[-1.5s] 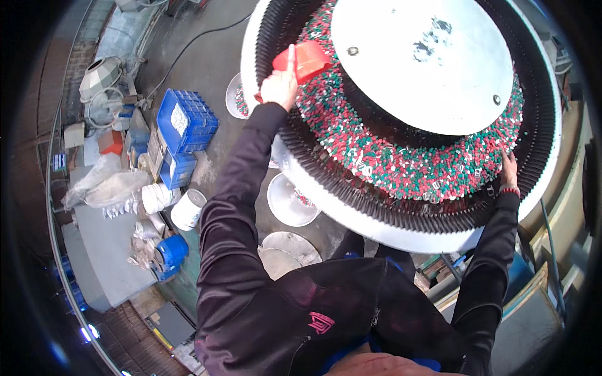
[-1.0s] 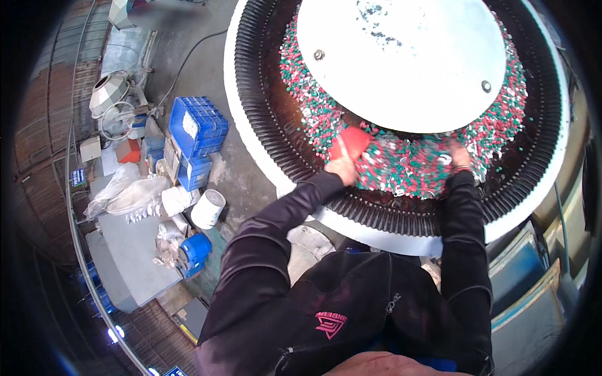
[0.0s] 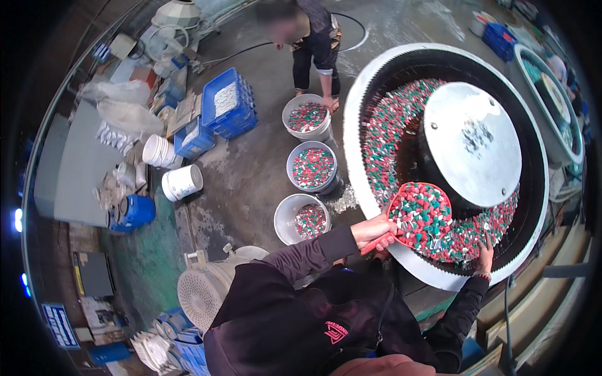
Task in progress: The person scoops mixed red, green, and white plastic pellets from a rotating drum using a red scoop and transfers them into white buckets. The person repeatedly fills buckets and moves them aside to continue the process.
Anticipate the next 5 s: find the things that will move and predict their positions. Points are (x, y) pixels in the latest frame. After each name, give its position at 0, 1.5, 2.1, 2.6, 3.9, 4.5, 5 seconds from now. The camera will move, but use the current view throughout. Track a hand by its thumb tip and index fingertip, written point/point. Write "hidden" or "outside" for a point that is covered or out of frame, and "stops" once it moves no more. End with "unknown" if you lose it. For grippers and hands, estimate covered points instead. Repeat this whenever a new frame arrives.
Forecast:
red plastic scoop: (416, 216) (299, 152) (384, 148) (421, 225) (264, 215) (261, 193) (397, 116)
left hand: (397, 233)/(398, 231) (300, 180)/(271, 154) (375, 160)/(380, 138) (418, 233)/(415, 232) (261, 233)/(245, 212) (274, 216)/(246, 202) (382, 121)/(398, 103)
right hand: (480, 241)/(485, 232) (514, 256)/(518, 251) (468, 233)/(471, 237) (448, 219)/(441, 219) (493, 246)/(493, 238) (509, 258)/(513, 251) (493, 235)/(497, 236)

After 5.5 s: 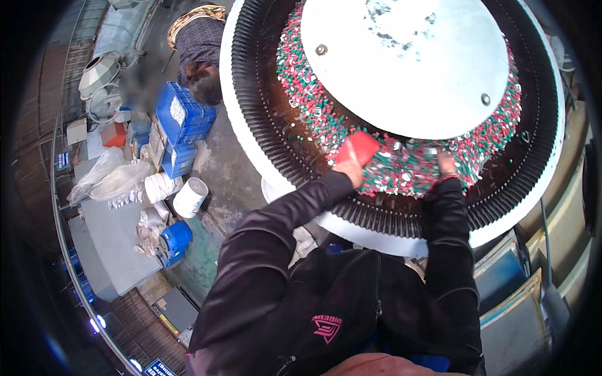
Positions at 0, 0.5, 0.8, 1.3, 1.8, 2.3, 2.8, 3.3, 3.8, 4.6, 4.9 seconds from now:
red plastic scoop: (357, 150) (401, 177) (378, 195) (230, 229) (230, 225) (267, 195) (275, 229) (276, 226) (276, 232) (246, 240) (194, 193)
left hand: (356, 171)/(348, 147) (383, 188)/(386, 180) (354, 217)/(358, 204) (233, 252)/(234, 249) (236, 240)/(223, 232) (282, 208)/(272, 203) (284, 232)/(289, 233) (284, 231)/(288, 232) (284, 236)/(288, 236) (258, 243)/(259, 240) (205, 215)/(207, 205)
right hand: (434, 149)/(439, 148) (448, 168)/(450, 151) (499, 172)/(499, 167) (487, 175)/(491, 163) (313, 285)/(317, 287) (363, 205)/(365, 200) (384, 166)/(386, 164) (359, 164)/(358, 160) (359, 165)/(361, 163) (272, 217)/(268, 201) (273, 225)/(262, 219)

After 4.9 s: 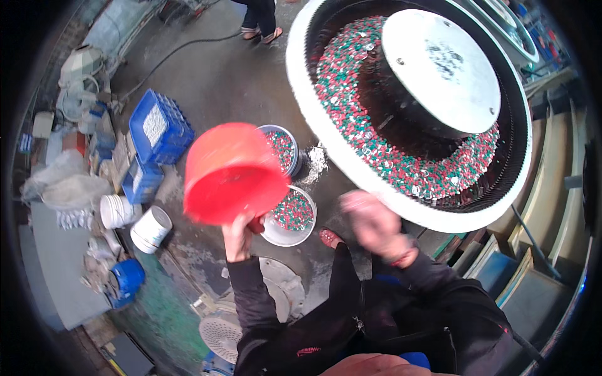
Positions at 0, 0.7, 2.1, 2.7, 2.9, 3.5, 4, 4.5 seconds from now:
red plastic scoop: (235, 176) (336, 91) (422, 160) (245, 221) (242, 226) (216, 190) (345, 50) (384, 162)
left hand: (250, 209)/(249, 198) (331, 104)/(329, 81) (404, 188)/(403, 194) (247, 246)/(243, 239) (254, 250)/(226, 237) (242, 207)/(207, 211) (330, 59)/(339, 36) (385, 182)/(375, 160)
right hand: (364, 211)/(356, 201) (467, 152)/(469, 152) (487, 168)/(487, 158) (491, 153)/(490, 143) (501, 151)/(500, 142) (519, 173)/(520, 166) (483, 143)/(489, 139) (436, 163)/(437, 168)

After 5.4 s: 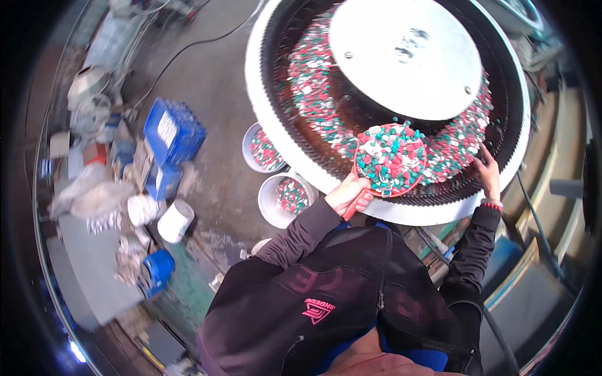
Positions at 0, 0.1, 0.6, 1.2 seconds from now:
red plastic scoop: (388, 161) (354, 162) (240, 206) (221, 188)
left hand: (375, 185)/(375, 181) (341, 190)/(343, 185) (238, 228)/(229, 216) (240, 206)/(212, 203)
right hand: (476, 159)/(482, 144) (469, 154)/(474, 139) (459, 142)/(463, 127) (501, 159)/(511, 145)

